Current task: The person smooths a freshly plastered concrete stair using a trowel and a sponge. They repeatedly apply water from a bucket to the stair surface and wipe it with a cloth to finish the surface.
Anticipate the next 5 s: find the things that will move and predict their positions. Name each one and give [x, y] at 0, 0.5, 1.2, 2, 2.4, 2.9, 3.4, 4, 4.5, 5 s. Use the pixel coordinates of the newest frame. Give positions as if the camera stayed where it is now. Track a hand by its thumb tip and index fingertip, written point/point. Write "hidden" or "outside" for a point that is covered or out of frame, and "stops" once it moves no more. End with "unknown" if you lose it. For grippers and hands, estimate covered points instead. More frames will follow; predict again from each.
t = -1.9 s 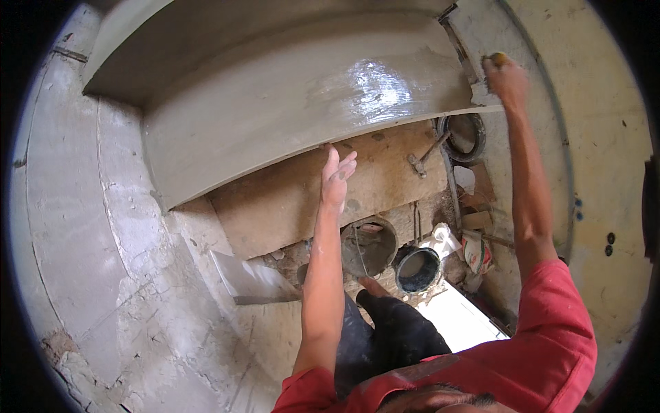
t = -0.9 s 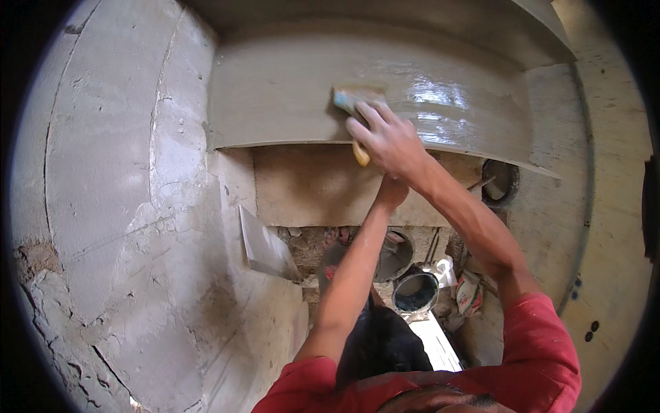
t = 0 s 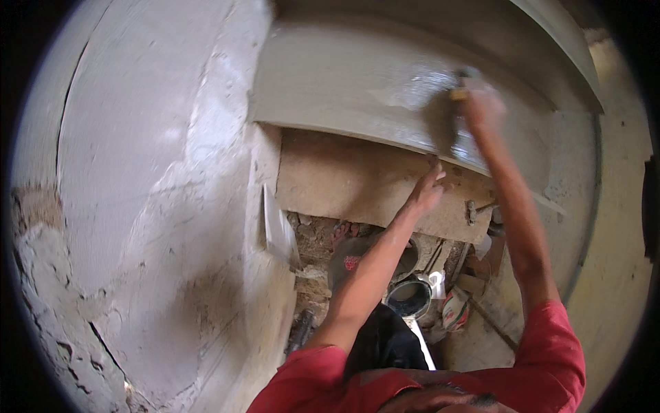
brush with yellow handle: [466, 85] [393, 46] [556, 187] [547, 220] [406, 309] [404, 299] stops
folded brown paper rag: hidden hidden hidden hidden hidden [412, 240] [388, 233] [433, 291] [433, 297] [469, 307]
grey mortar bucket: [402, 260] [402, 260] [402, 260] [402, 260] [402, 260] [402, 260] [410, 269] [395, 275] [398, 272] [411, 285]
left hand: [448, 185]/[440, 162] [450, 187]/[436, 161] [446, 185]/[431, 159] [429, 160]/[429, 160] [419, 173]/[411, 142] [395, 215]/[384, 197] [388, 281]/[386, 278] [396, 286]/[391, 285] [395, 268]/[387, 254] [477, 299]/[466, 296]
right hand: [455, 96]/[457, 83] [397, 44]/[407, 57] [570, 179]/[567, 176] [558, 243]/[555, 239] [423, 313]/[422, 313] [405, 266]/[401, 266] [386, 239]/[388, 235] [435, 301]/[434, 297] [430, 314]/[426, 306] [464, 315]/[466, 308]

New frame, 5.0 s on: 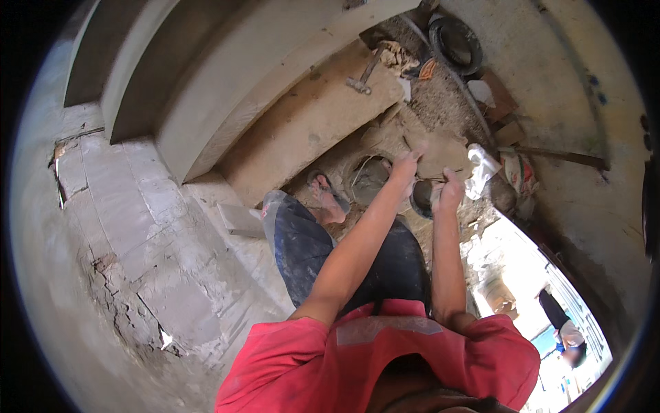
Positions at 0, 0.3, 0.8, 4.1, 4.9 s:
folded brown paper rag: [438, 155] [507, 113] [572, 123] [436, 174] [541, 151]
left hand: [420, 140]/[426, 148] [401, 158]/[403, 155] [375, 173]/[380, 170] [415, 203]/[413, 179] [406, 183]/[401, 170]
right hand: [450, 166]/[451, 158] [518, 118]/[521, 121] [580, 128]/[583, 131] [472, 219]/[459, 187] [551, 166]/[556, 157]

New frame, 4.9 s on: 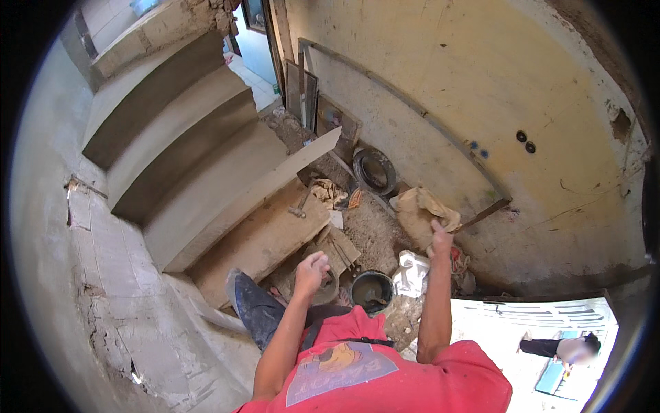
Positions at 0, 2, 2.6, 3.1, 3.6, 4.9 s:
folded brown paper rag: [425, 215] [317, 224] [302, 232] [298, 243] [289, 242] [292, 210]
left hand: [328, 258]/[326, 255] [292, 248]/[284, 224] [291, 237]/[288, 254] [261, 234]/[274, 239] [258, 234]/[272, 240] [203, 218]/[195, 209]
right hand: [433, 220]/[439, 213] [340, 227]/[337, 218] [297, 272]/[297, 264] [346, 247]/[348, 235] [322, 263]/[323, 259] [286, 216]/[285, 210]

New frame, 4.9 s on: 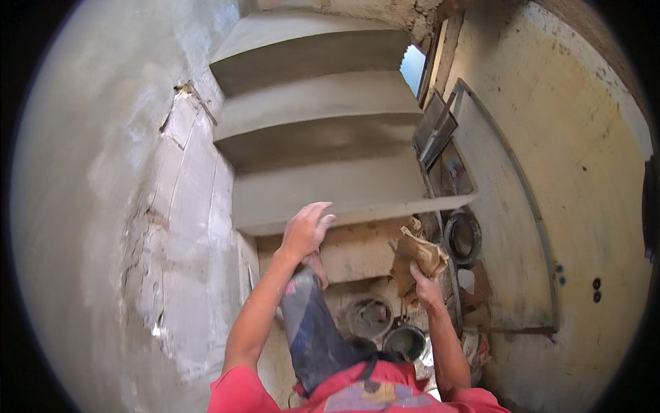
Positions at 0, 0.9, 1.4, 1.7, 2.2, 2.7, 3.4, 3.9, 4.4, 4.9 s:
folded brown paper rag: [418, 260] [386, 178] [366, 202] [357, 203] [402, 197] [376, 214] [385, 193] [370, 204] [375, 202] [359, 213]
left hand: [334, 222]/[327, 206] [320, 188]/[316, 172] stops
right hand: [411, 264]/[409, 255] [369, 185]/[368, 167] [366, 189]/[362, 175] [364, 192]/[359, 178] [382, 199]/[384, 180] [376, 215]/[376, 195] [379, 195]/[384, 176] [373, 195]/[362, 181] [361, 214]/[350, 202] [352, 217]/[339, 205]

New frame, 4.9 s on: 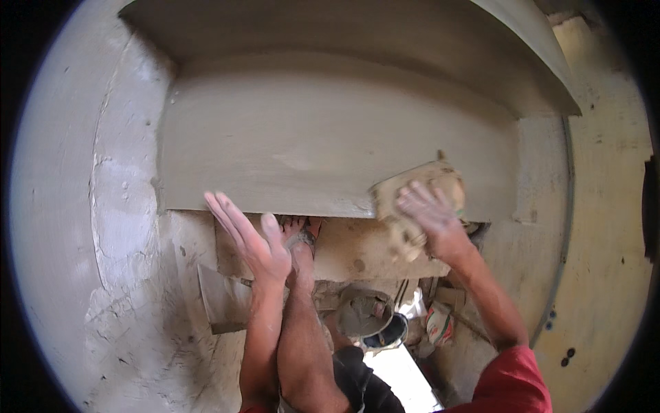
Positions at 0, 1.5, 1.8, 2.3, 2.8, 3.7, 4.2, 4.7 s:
folded brown paper rag: [417, 204] [288, 167] [331, 92] [452, 131] [463, 138] [483, 150] stops
cement-covered red sponge: hidden hidden hidden hidden [400, 309] [367, 308] [407, 318] [262, 199]
left hand: [273, 210]/[221, 187] [296, 207]/[222, 208] [298, 210]/[224, 211] [282, 211]/[215, 212] [275, 217]/[233, 206] [293, 230]/[259, 212] [255, 227]/[231, 214] [275, 212]/[231, 201]
right hand: [408, 217]/[393, 190] [305, 190]/[273, 172] [316, 127]/[300, 101] [446, 139]/[442, 114] [447, 302]/[448, 300] [364, 316]/[367, 316] [416, 329]/[413, 325] [269, 243]/[252, 219]

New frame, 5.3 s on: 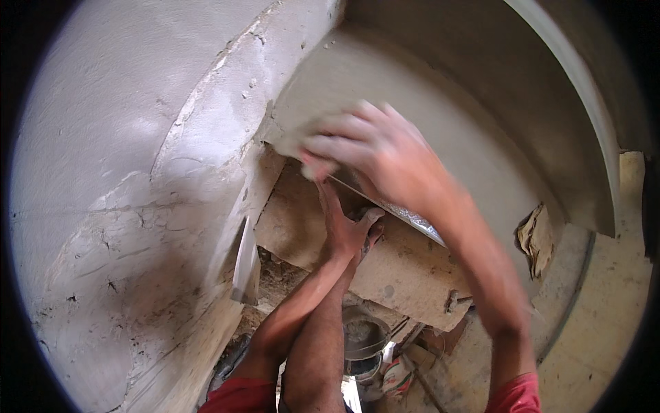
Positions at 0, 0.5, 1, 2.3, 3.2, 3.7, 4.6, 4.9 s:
cement-covered red sponge: [312, 153] [390, 197] [381, 194] [431, 223] [312, 150] [493, 266] [453, 245] [320, 210]
left hand: [374, 204]/[320, 169] [379, 202]/[317, 170] [374, 204]/[317, 174] [364, 200]/[317, 173] [356, 208]/[319, 180] [365, 213]/[326, 181] [357, 214]/[318, 182] [346, 195]/[307, 171]
right hand: [351, 173]/[317, 153] [429, 220]/[402, 209] [388, 229]/[388, 199] [447, 251]/[441, 231] [352, 152]/[334, 154] [487, 284]/[492, 265] [445, 271]/[457, 243] [348, 256]/[363, 216]

